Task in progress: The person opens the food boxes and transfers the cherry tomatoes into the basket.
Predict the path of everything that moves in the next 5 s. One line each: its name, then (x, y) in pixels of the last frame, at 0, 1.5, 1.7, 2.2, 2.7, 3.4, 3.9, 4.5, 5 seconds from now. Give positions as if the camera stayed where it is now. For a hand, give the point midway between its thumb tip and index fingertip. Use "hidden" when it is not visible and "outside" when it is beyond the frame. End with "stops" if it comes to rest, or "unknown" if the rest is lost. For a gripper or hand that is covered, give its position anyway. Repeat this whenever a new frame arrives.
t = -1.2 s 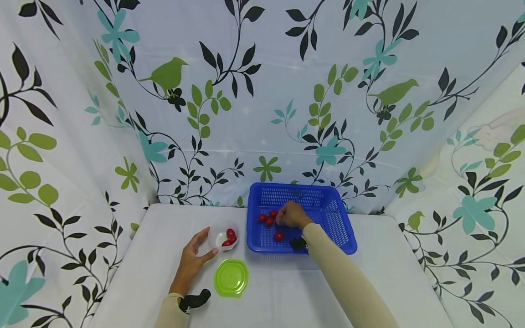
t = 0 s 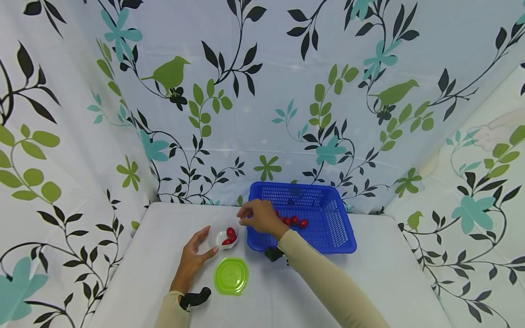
red cherry tomato: (232, 237) hidden hidden hidden hidden hidden hidden (224, 227) (226, 223)
right hand: (235, 219) (224, 232) (226, 235) (223, 239) (218, 240) (218, 241) (219, 235) (219, 226) (221, 222)

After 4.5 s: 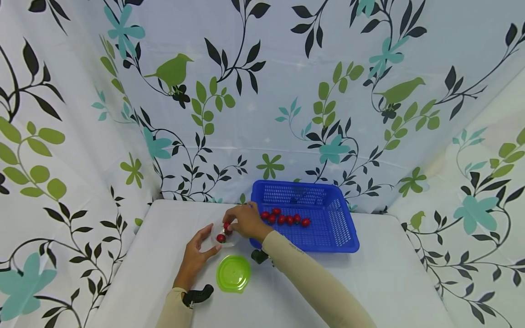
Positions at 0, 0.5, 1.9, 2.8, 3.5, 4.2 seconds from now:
red cherry tomato: (226, 225) (228, 221) (257, 211) (268, 215) (272, 218) (275, 223)
right hand: (222, 224) (223, 220) (253, 209) (268, 213) (271, 217) (274, 222)

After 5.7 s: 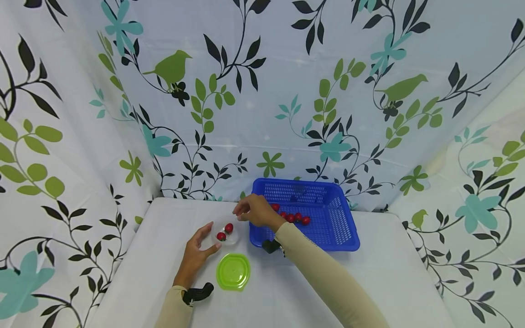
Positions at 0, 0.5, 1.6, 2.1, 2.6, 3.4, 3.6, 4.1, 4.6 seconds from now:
red cherry tomato: (229, 228) (229, 228) (225, 228) (223, 226) (220, 223) (217, 219) (218, 217) (228, 210) (243, 204)
right hand: (232, 216) (223, 223) (222, 225) (215, 233) (214, 231) (214, 219) (215, 218) (225, 210) (240, 204)

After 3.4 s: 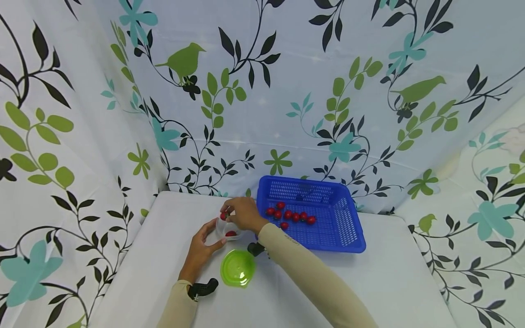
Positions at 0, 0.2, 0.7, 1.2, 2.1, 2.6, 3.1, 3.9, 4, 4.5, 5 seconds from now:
red cherry tomato: (223, 216) (224, 214) (235, 207) (250, 201) (273, 208) (271, 211) (272, 217) (272, 221) stops
right hand: (220, 216) (221, 214) (232, 207) (247, 201) (270, 207) (270, 212) (270, 217) (269, 218) (269, 216) (258, 199) (238, 210)

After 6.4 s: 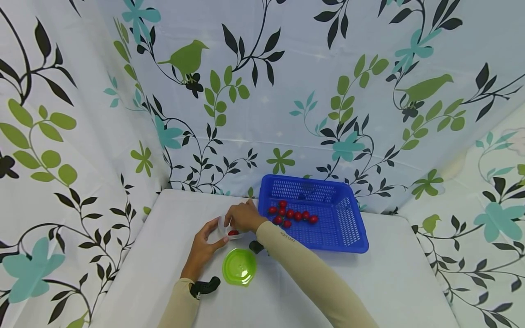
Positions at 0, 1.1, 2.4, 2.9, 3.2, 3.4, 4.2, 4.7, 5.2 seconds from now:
red cherry tomato: (233, 232) (228, 231) (242, 210) (257, 205) (268, 205) (274, 206) (285, 211) (292, 216) (294, 219)
right hand: (227, 227) (223, 232) (238, 210) (252, 204) (263, 205) (269, 205) (284, 211) (287, 215) (288, 218)

